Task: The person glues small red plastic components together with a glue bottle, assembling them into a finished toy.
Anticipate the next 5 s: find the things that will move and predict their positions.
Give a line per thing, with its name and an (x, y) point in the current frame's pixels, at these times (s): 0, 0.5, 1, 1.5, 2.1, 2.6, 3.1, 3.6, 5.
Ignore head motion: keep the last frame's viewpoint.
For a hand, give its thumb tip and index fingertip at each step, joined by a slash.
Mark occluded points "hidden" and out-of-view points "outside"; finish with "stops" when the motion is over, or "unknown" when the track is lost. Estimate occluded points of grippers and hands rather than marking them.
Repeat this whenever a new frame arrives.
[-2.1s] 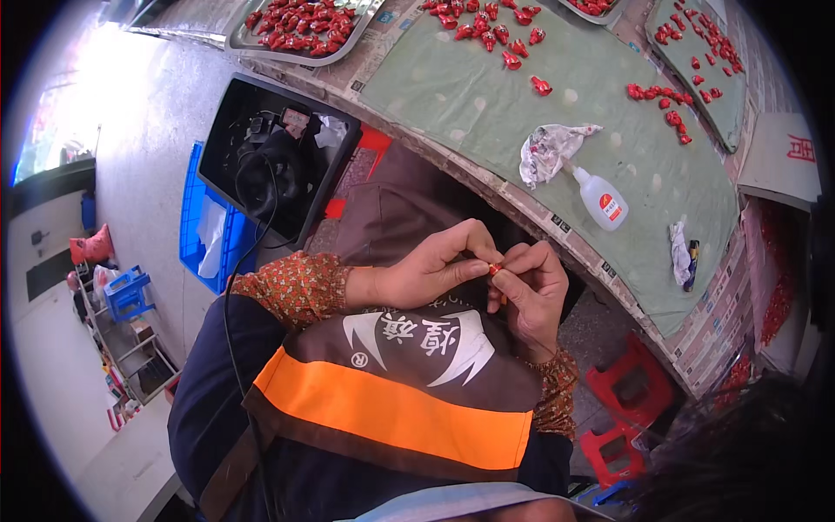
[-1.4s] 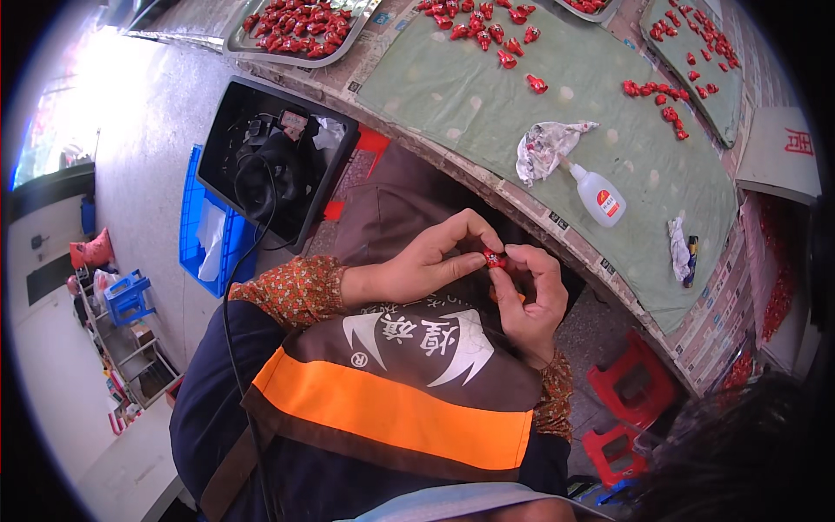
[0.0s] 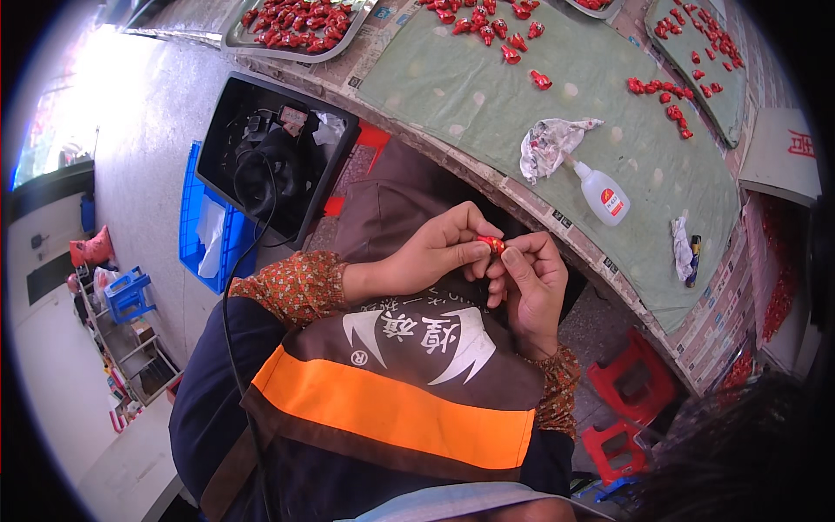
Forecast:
assembled red plastic toy: (492, 244) (493, 242) (493, 244) (495, 238) (490, 245) (494, 247) (488, 147) hidden hidden
left hand: (486, 248)/(493, 241) (483, 231)/(479, 232) (482, 238)/(480, 237) (483, 229)/(484, 234) (486, 245)/(485, 231) (484, 253)/(485, 239) (479, 151)/(483, 139) outside outside
right hand: (511, 251)/(512, 247) (496, 253)/(503, 242) (495, 253)/(500, 245) (504, 245)/(506, 237) (497, 256)/(505, 245) (498, 252)/(503, 247) (527, 246)/(531, 225) (536, 251)/(536, 239) (618, 249)/(627, 236)

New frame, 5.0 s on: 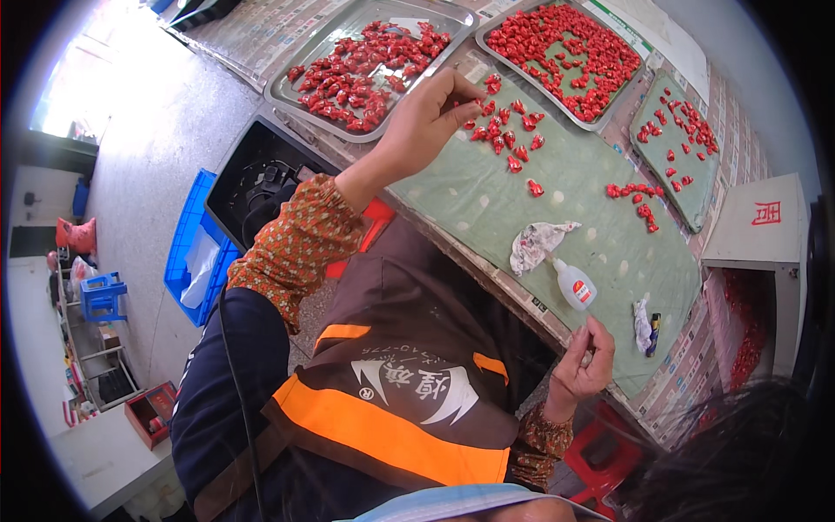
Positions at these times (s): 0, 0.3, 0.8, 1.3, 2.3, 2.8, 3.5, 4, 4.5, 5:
white plastic glue bottle: (575, 284) (575, 284) (575, 284) (572, 283) (560, 337) (530, 355) (511, 358) stops
red plastic toy body: (535, 188) (535, 188) (535, 188) (539, 187) (501, 273) (476, 292) (473, 301) (476, 306) stops
left hand: (476, 109)/(475, 98) (497, 197)/(500, 189) (504, 222)/(512, 214) (530, 192)/(537, 181) (492, 262)/(513, 274) (469, 278)/(481, 287) (468, 287)/(479, 301) (470, 292)/(482, 306) stops
right hand: (585, 328)/(592, 317) (589, 316)/(596, 306) (589, 307)/(598, 296) (563, 289)/(586, 265) (545, 335)/(569, 317) (514, 355)/(542, 333) (500, 358)/(519, 338) (496, 352)/(518, 337) stops

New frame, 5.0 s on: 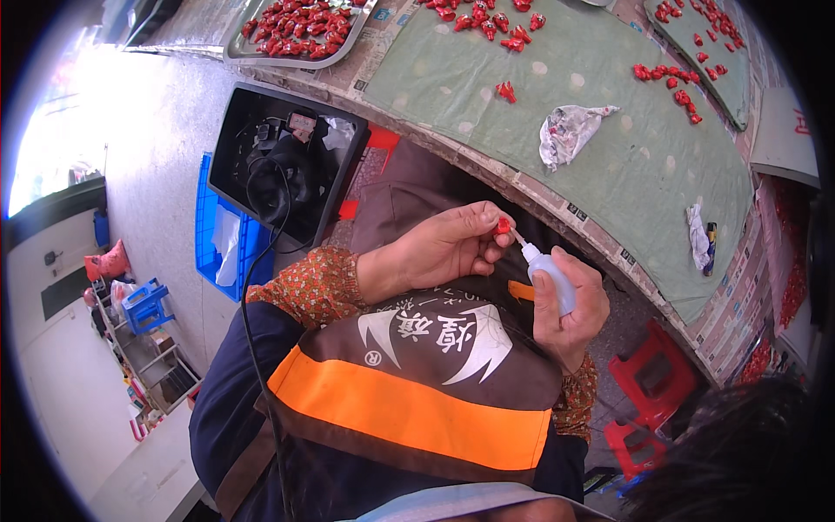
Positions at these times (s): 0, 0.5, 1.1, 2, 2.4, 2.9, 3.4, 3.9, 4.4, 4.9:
white plastic glue bottle: (549, 279) (548, 281) (546, 287) (546, 284) (606, 251) (609, 185) (619, 182) stops
red plastic toy body: (502, 226) (501, 222) (502, 224) (501, 221) (501, 216) (496, 206) (503, 208) stops
small red plastic cap piece: hidden hidden hidden hidden hidden hidden hidden (647, 91) (662, 170) (660, 165)
left hand: (493, 211)/(505, 224) (488, 209)/(499, 219) (491, 219)/(500, 212) (494, 222)/(501, 212) (488, 209)/(499, 204) (484, 194)/(496, 195) (490, 197)/(501, 196) unknown
right hand: (535, 274)/(558, 252) (535, 275)/(556, 256) (533, 277)/(556, 259) (533, 275)/(557, 255) (593, 244)/(615, 230) (613, 175)/(621, 164) (667, 92)/(657, 73) (652, 96)/(652, 84) (664, 180)/(671, 165) (667, 174)/(671, 165)

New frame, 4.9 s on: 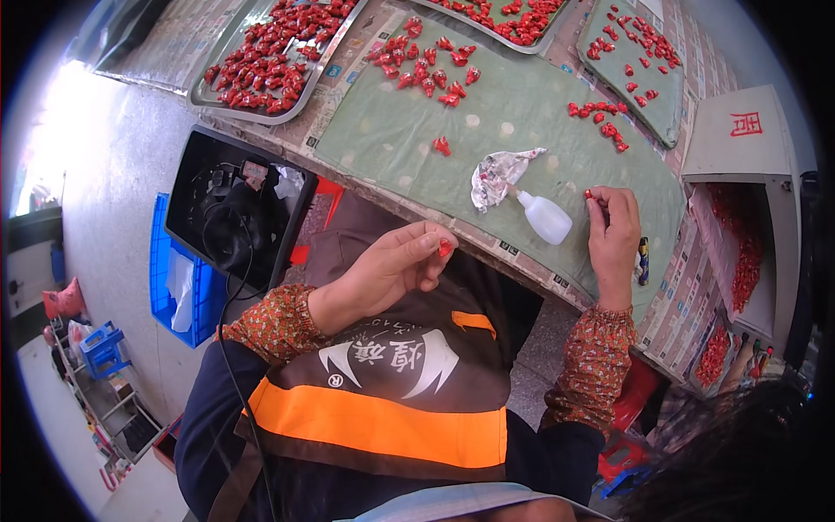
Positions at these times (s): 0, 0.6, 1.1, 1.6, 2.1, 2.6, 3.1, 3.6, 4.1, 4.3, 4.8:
red plastic toy body: (445, 247) (462, 258) (465, 270) (465, 279) (465, 279) (458, 300) (453, 302) (458, 301) (437, 300) (451, 300) (455, 308)
small red plastic cap piece: (588, 194) (490, 269) (468, 276) (469, 282) (469, 281) (462, 302) (457, 304) (460, 304) (439, 303) (452, 303) (454, 311)
left hand: (432, 236)/(451, 243) (448, 249)/(459, 253) (452, 262)/(452, 261) (455, 274)/(453, 274) (455, 278)/(459, 269) (450, 300)/(452, 293) (447, 307)/(450, 296) (448, 305)/(453, 296) (433, 299)/(436, 290) (440, 302)/(438, 293) (443, 311)/(438, 295)
right hand: (595, 201)/(598, 193) (501, 274)/(510, 264) (472, 283)/(481, 270) (469, 287)/(476, 280) (474, 286)/(482, 275) (464, 300)/(475, 298) (461, 302)/(473, 303) (465, 305)/(474, 304) (458, 305)/(468, 300) (464, 313)/(473, 307) (466, 326)/(481, 321)

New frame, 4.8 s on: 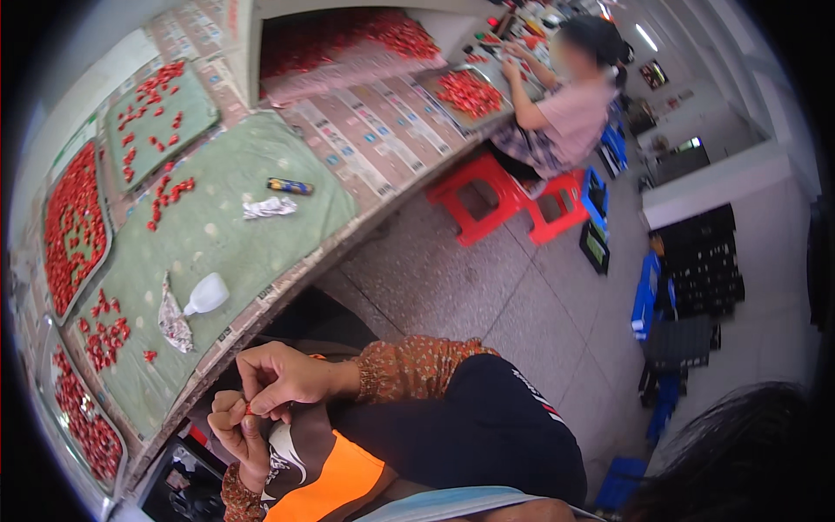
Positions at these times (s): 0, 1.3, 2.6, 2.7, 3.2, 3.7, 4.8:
red plastic toy body: (247, 408) (265, 436) (256, 423) (254, 420) (245, 409) (240, 395) (243, 385)
small red plastic cap piece: (249, 410) (268, 438) (259, 423) (256, 420) (248, 409) (242, 393) (246, 380)
left hand: (251, 415)/(242, 412) (264, 444)/(253, 430) (261, 426)/(250, 424) (258, 422)/(248, 422) (249, 411)/(237, 406) (245, 400)/(237, 392) (243, 396)/(231, 381)
right hand: (255, 409)/(259, 394) (287, 446)/(289, 429) (262, 426)/(265, 409) (258, 422)/(262, 405) (244, 408)/(248, 395) (234, 390)/(241, 380) (256, 388)/(241, 370)

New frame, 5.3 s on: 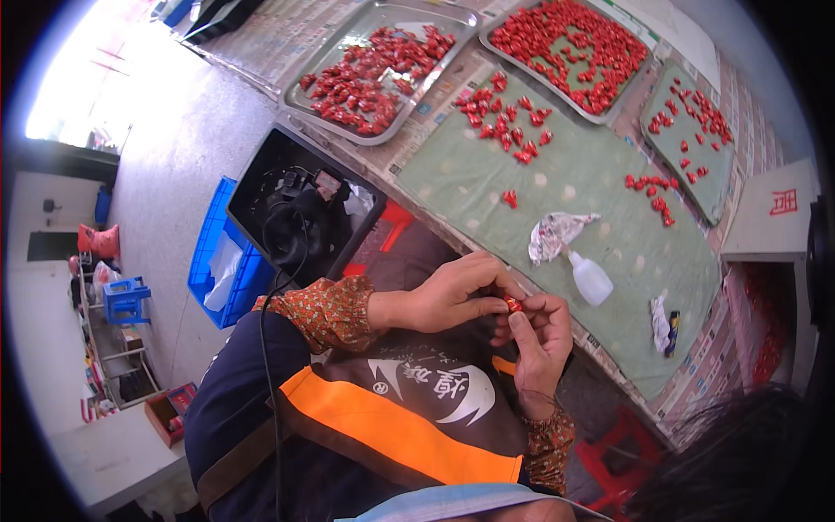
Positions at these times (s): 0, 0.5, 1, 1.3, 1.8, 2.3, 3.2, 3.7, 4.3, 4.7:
white plastic glue bottle: (590, 279) (590, 279) (590, 279) (590, 279) (590, 279) (590, 279) (594, 306) (581, 346) (528, 366) (519, 363)
red plastic toy body: (530, 149) (530, 149) (530, 149) (531, 168) (532, 207) (531, 253) (498, 291) (499, 303) (490, 303) hidden
left hand: (501, 308)/(516, 293) (407, 88)/(401, 82) (475, 126)/(476, 111) (535, 149)/(531, 135) (539, 155)/(532, 138) (530, 257)/(543, 259) (492, 280)/(508, 293) (493, 288)/(508, 298) (486, 288)/(496, 303) unknown
right hand: (517, 313)/(526, 304) (537, 313)/(539, 307) (565, 322)/(569, 316) (579, 328)/(586, 320) (578, 331)/(586, 324) (589, 314)/(603, 299) (587, 307)/(604, 289) (573, 350)/(594, 326) (513, 360)/(542, 344) (504, 358)/(531, 344)

